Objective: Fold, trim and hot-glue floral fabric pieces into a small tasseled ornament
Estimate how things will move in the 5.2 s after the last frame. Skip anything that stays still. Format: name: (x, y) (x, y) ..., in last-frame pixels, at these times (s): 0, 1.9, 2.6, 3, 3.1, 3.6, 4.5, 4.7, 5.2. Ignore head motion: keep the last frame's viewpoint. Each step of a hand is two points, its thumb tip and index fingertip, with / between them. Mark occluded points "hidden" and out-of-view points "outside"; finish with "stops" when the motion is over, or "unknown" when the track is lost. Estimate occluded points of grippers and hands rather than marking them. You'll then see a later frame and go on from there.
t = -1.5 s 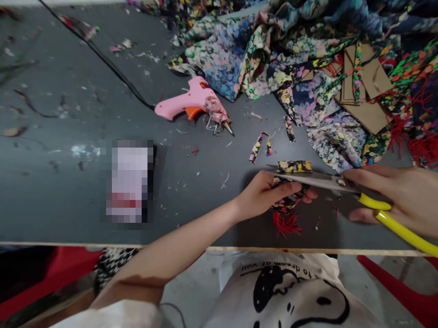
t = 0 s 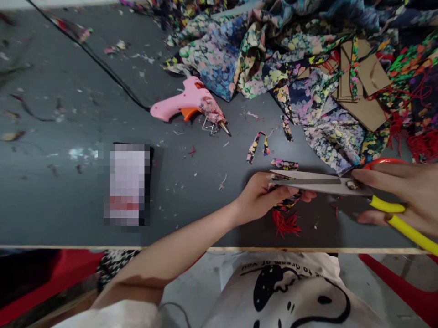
scissors with red and yellow handles: (366, 191) (375, 136) stops
floral fabric ornament with red tassel: (286, 191) (278, 180) (293, 161) (292, 164) (292, 164) (291, 162) (290, 167) (291, 168) (292, 170)
left hand: (305, 189)/(313, 202) (280, 161)/(295, 157) (285, 167)/(281, 144) (276, 163)/(288, 162) (276, 163)/(288, 162) (278, 165)/(288, 164) (286, 170)/(284, 167) (283, 168)/(284, 169) (288, 172)/(291, 166)
right hand: (358, 211)/(350, 183) (363, 149)/(360, 140) (307, 153)/(313, 147) (305, 168)/(304, 160) (308, 167)/(304, 164) (313, 163)/(306, 168) (306, 170)/(296, 171) (307, 169)/(300, 169) (306, 165)/(300, 169)

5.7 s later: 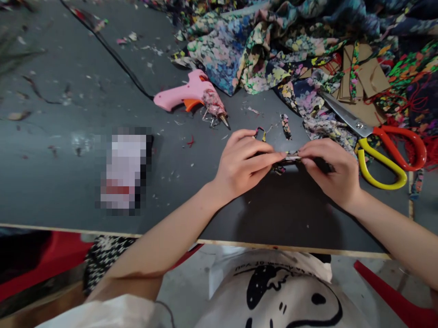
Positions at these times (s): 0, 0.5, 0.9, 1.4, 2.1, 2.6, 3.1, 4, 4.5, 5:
floral fabric ornament with red tassel: (285, 160) (288, 159) (287, 162) (287, 162) (291, 155) (292, 195) (291, 197) (290, 198) (292, 193) (292, 165)
left hand: (273, 156)/(285, 156) (273, 156)/(283, 158) (276, 161)/(285, 163) (273, 159)/(286, 163) (288, 175)/(299, 167) (304, 181)/(296, 178) (292, 165)/(286, 176) (298, 165)/(288, 177) (297, 162)/(288, 169) (299, 173)/(307, 158)
right hand: (306, 159)/(297, 160) (307, 159)/(305, 157) (302, 162)/(296, 162) (302, 161)/(299, 162) (309, 149)/(310, 152) (297, 179)/(302, 183) (291, 176)/(298, 178) (296, 172)/(298, 178) (289, 179)/(298, 175) (305, 156)/(309, 159)

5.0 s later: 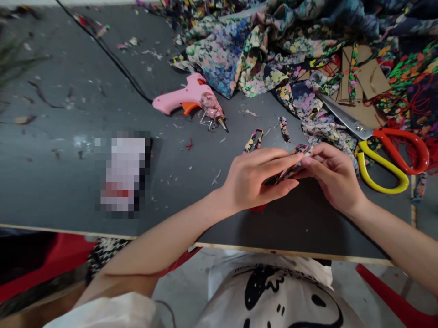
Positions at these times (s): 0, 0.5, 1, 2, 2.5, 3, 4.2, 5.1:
floral fabric ornament with red tassel: (289, 169) (290, 161) (288, 165) (283, 164) (275, 165) (277, 157) (286, 151) (283, 140)
pink hot glue gun: (192, 97) (192, 97) (192, 97) (192, 97) (192, 94) (197, 72) hidden (246, 160)
left hand: (296, 178)/(304, 162) (284, 164)/(290, 160) (284, 162)/(286, 161) (287, 165)/(288, 165) (195, 110)/(177, 93) (252, 125)/(222, 105) unknown
right hand: (302, 161)/(306, 163) (300, 163)/(306, 170) (297, 165)/(290, 165) (298, 169)/(287, 165) (298, 168)/(288, 165) (301, 162)/(293, 158) (307, 158)/(296, 147) (308, 157)/(297, 147)

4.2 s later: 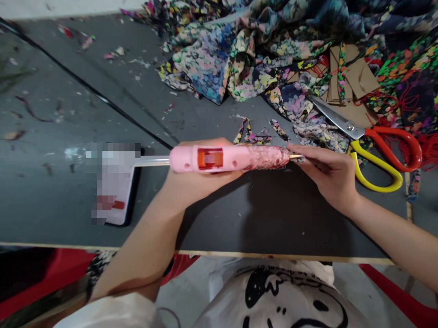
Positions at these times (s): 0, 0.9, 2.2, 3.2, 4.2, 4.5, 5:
floral fabric ornament with red tassel: (277, 155) (273, 144) (275, 140) stops
pink hot glue gun: hidden (236, 167) (231, 161) (227, 156) (225, 157) (229, 159) (225, 156)
right hand: (299, 161)/(286, 151) (300, 160)/(287, 151) (302, 160)/(289, 149) (303, 159)/(293, 147) (305, 158)/(298, 144) stops

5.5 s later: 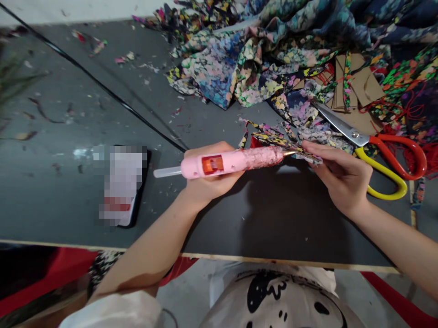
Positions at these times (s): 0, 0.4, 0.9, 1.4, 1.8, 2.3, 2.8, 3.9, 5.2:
floral fabric ornament with red tassel: (287, 146) (287, 146) (288, 146) (292, 144) (293, 142) (295, 141) stops
pink hot glue gun: (231, 162) (230, 162) (226, 157) (223, 151) (223, 150) (220, 147) (215, 142) (210, 141) (217, 157)
left hand: (247, 163)/(236, 168) (246, 163)/(235, 168) (243, 159)/(227, 170) (240, 157)/(232, 160) (241, 156)/(236, 157) (236, 154)/(235, 149) (233, 150)/(223, 150) (227, 144)/(217, 145) (240, 158)/(223, 155)
right hand: (312, 164)/(307, 150) (313, 164)/(309, 150) (314, 165)/(312, 151) (315, 163)/(315, 149) (316, 162)/(316, 147) (317, 161)/(318, 148) (318, 159)/(319, 146) (318, 158)/(321, 145) (317, 157)/(316, 143)

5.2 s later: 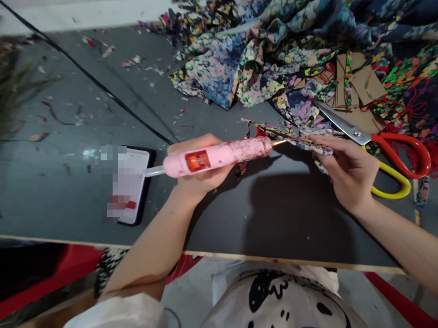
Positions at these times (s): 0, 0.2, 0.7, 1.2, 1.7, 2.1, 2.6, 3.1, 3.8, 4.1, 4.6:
floral fabric ornament with red tassel: (298, 140) (305, 133) (304, 137) (295, 160) (285, 163) (286, 163) (283, 167) (280, 176) (278, 181) (279, 182) (277, 185)
pink hot glue gun: (219, 156) (164, 114) (170, 95) (176, 101) stops
left hand: (242, 157)/(225, 154) (206, 126)/(191, 129) (194, 123)/(167, 115) (277, 173)/(274, 154) (262, 167)/(264, 161) (262, 165)/(262, 163) (265, 169)/(264, 170) (268, 178)/(267, 176) (274, 180)/(272, 182) (276, 182)/(275, 183) (281, 185)/(280, 181)
right hand: (318, 155)/(316, 141) (327, 143)/(330, 134) (329, 145)/(332, 137) (320, 160)/(320, 152) (304, 167)/(298, 159) (304, 168)/(300, 158) (301, 172)/(294, 162) (299, 183)/(288, 175) (295, 185)/(282, 179) (293, 186)/(281, 180) (293, 186)/(281, 183)

